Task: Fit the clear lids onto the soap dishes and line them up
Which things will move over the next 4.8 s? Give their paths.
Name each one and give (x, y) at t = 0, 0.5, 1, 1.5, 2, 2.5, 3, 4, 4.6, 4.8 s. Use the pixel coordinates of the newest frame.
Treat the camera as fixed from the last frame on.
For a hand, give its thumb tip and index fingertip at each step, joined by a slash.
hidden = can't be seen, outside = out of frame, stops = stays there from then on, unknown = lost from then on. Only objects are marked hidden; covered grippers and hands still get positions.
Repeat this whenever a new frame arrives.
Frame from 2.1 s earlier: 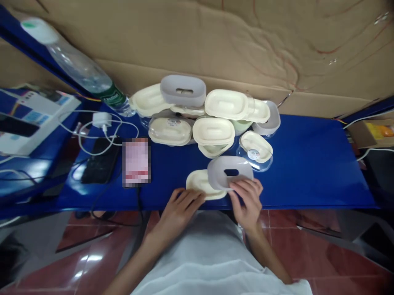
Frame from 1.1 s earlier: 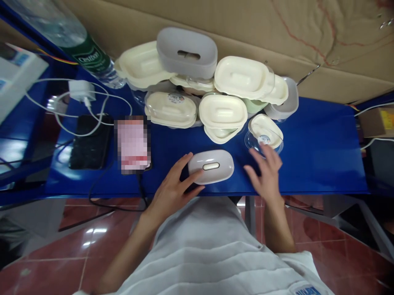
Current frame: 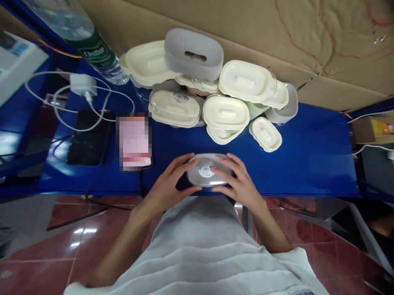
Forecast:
gray slotted soap dish insert: (209, 170) (210, 166) (291, 170) (308, 144) stops
clear lid with sticker: (208, 170) (209, 166) (293, 170) (310, 142) stops
cream soap dish base: (226, 112) (226, 112) (226, 112) (226, 112) (226, 112) (228, 114) (218, 167) (192, 156) (210, 163) (209, 161)
gray slotted soap dish insert: (193, 55) (193, 55) (193, 55) (193, 55) (193, 55) (193, 55) (192, 51) (213, 166) (212, 162) (211, 161)
left hand: (201, 185)/(199, 159) (201, 184)/(199, 159) (192, 158)/(197, 140) (194, 156)/(198, 137) (195, 136)/(195, 114) (217, 132)/(225, 122) (202, 181)/(212, 179) (194, 181)/(195, 164) (200, 176)/(208, 163) (199, 173)/(205, 156)
right hand: (214, 188)/(211, 170) (214, 182)/(209, 166) (282, 183)/(301, 170) (238, 156)/(241, 139) (242, 157)/(239, 144) (254, 131)/(250, 117) (203, 75)/(199, 54) (228, 183)/(224, 181) (219, 181)/(211, 174) (219, 180)/(210, 172)

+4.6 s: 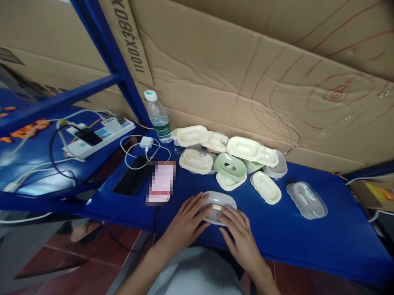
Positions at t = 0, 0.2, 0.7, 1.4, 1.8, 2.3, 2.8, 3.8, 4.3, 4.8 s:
gray slotted soap dish insert: (218, 206) (217, 205) (220, 205) (219, 205) (220, 204) (219, 205) (221, 202) (302, 197) stops
clear lid with sticker: (197, 158) (197, 158) (200, 159) (205, 175) (220, 201) (219, 204) (221, 201) (304, 196) stops
cream soap dish base: (266, 188) (266, 188) (266, 188) (266, 188) (266, 188) (266, 188) (266, 188) (266, 188) (249, 205) (212, 208)
left hand: (206, 220)/(215, 206) (205, 216)/(213, 198) (193, 162)/(198, 152) (191, 186)/(202, 171) (207, 216)/(218, 206) (205, 219)/(217, 213) (210, 215)/(217, 209) (210, 213)/(216, 211) (214, 217)/(221, 209) (203, 217)/(208, 214)
right hand: (223, 228)/(216, 218) (223, 227)/(216, 216) (225, 225)/(217, 214) (227, 227)/(220, 214) (226, 222)/(231, 201) (229, 225)/(227, 205) (221, 224)/(224, 199) (299, 209)/(317, 200) (253, 222)/(248, 217) (233, 180)/(231, 173)

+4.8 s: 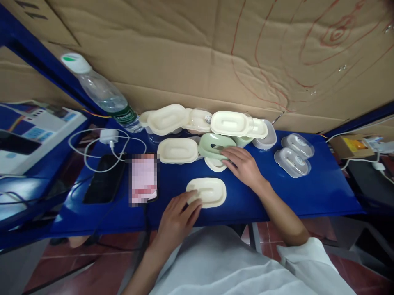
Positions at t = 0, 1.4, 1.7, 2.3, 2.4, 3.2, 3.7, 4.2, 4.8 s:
green slotted soap dish insert: (215, 146) (207, 193) (207, 193) (208, 193) (208, 192) (209, 194) (209, 195) (211, 196) (238, 183)
clear lid with sticker: hidden (217, 143) (217, 143) (215, 159) (214, 162) (211, 187) (209, 194) (211, 194) (240, 181)
cream soap dish base: (215, 165) (215, 165) (221, 157) (223, 160) stops
left hand: (198, 204)/(202, 200) (198, 210)/(201, 202) (199, 210)/(201, 202) (198, 208)/(201, 201) (199, 208)/(201, 200) (199, 210)/(195, 191) (199, 212)/(197, 198) (200, 211)/(202, 197) (204, 205)/(204, 185)
right hand: (223, 162)/(220, 154) (234, 178)/(229, 168) (229, 165)/(228, 158) (222, 168)/(222, 165) (226, 168)/(224, 168) (234, 185)/(229, 173) (216, 212)/(210, 191) (219, 211)/(214, 191) (242, 199)/(253, 179)

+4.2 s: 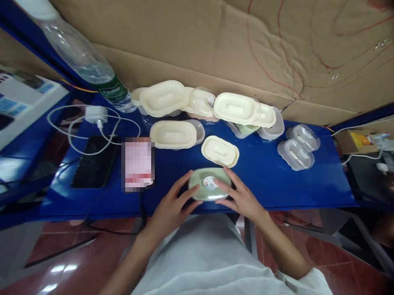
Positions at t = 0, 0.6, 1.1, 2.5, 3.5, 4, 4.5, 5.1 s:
green slotted soap dish insert: (210, 184) (238, 173) hidden (320, 161) stops
clear lid with sticker: (210, 183) (241, 171) hidden (321, 160) stops
cream soap dish base: (173, 134) (173, 134) (173, 134) (173, 134) (176, 131) (240, 186) (223, 198) (228, 197)
gray slotted soap dish insert: (200, 131) (200, 131) (200, 131) (200, 131) (200, 131) (200, 131) (194, 135) (224, 184)
clear lid with sticker: (203, 102) (203, 102) (203, 102) (211, 100) (199, 185) (198, 168) (207, 163) (207, 163)
cream soap dish base: (236, 108) (236, 108) (236, 108) (246, 102) (251, 101) stops
left hand: (198, 199)/(200, 186) (202, 194)/(204, 174) (203, 193)/(210, 183) (203, 117)/(206, 103) (191, 199)/(192, 193) (190, 181)/(189, 172) (185, 154)/(187, 147) (208, 205)/(220, 200)
right hand: (218, 200)/(214, 181) (241, 189)/(256, 170) unknown

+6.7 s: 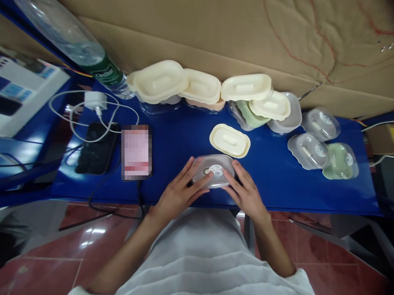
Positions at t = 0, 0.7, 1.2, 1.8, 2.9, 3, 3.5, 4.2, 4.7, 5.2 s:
gray slotted soap dish insert: (213, 171) (228, 176) (291, 167) stops
clear lid with sticker: (214, 170) (230, 175) (293, 166) stops
cream soap dish base: (230, 140) (230, 140) (230, 140) (232, 142) (210, 159) (210, 159) (210, 159) (210, 159) (201, 155) (180, 153)
green slotted soap dish insert: (251, 116) (251, 116) (251, 116) (256, 102) (180, 147) (182, 149) (227, 187) (247, 180) (243, 176) (233, 168)
cream soap dish base: (271, 105) (271, 105) (271, 105) (281, 100) (243, 163) (236, 165) (255, 181) (247, 180) (243, 176) (234, 168)
left hand: (203, 188)/(212, 173) (206, 187)/(212, 169) (203, 174)/(211, 157) (215, 146)/(220, 137) (177, 168)/(174, 161) (179, 170)/(177, 164) (213, 201)/(215, 200) (235, 194)/(241, 192) (197, 178)/(202, 170) (160, 154)/(163, 143)
right hand: (225, 186)/(224, 172) (240, 192)/(241, 178) (274, 164)/(304, 148) (260, 120)/(265, 104) (213, 188)/(212, 169) (223, 182)/(227, 161) (247, 194)/(252, 176) (249, 196)/(249, 183) (247, 192)/(245, 178) (230, 181)/(228, 168)

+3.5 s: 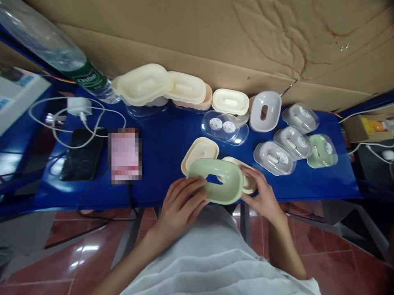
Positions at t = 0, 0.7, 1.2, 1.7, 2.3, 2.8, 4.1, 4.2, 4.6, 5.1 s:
cream soap dish base: (199, 154) (199, 154) (190, 154) (170, 153) (179, 150) (184, 176) (190, 173) (194, 173) (186, 167) (170, 132)
green slotted soap dish insert: (215, 180) (235, 174) (232, 171) (221, 162) (222, 162) (222, 162) (222, 162) (222, 162) (226, 156) (229, 162)
cream soap dish base: (243, 174) (236, 174) (231, 170) (221, 162) (222, 162) (222, 162) (222, 162) (222, 162) (226, 157) hidden
gray slotted soap dish insert: (265, 111) (265, 111) (265, 111) (265, 111) (266, 110) (264, 113) (188, 173) (192, 173) (185, 167) (169, 132)
left hand: (204, 197)/(206, 195) (227, 189)/(232, 187) (188, 176)/(193, 168) (149, 155)/(151, 145) (177, 170)/(176, 160) (175, 192)/(179, 189) (176, 193)/(191, 187) (176, 192)/(192, 186) (178, 184)/(185, 177) (222, 181)/(230, 170)
right hand: (238, 188)/(241, 171) (241, 191)/(239, 177) (239, 186)/(235, 173) (221, 177)/(218, 165) (255, 133)/(255, 119) (259, 126)/(263, 115) (205, 191)/(197, 185) (205, 191)/(199, 186) (218, 184)/(210, 174) (219, 140)/(221, 119)

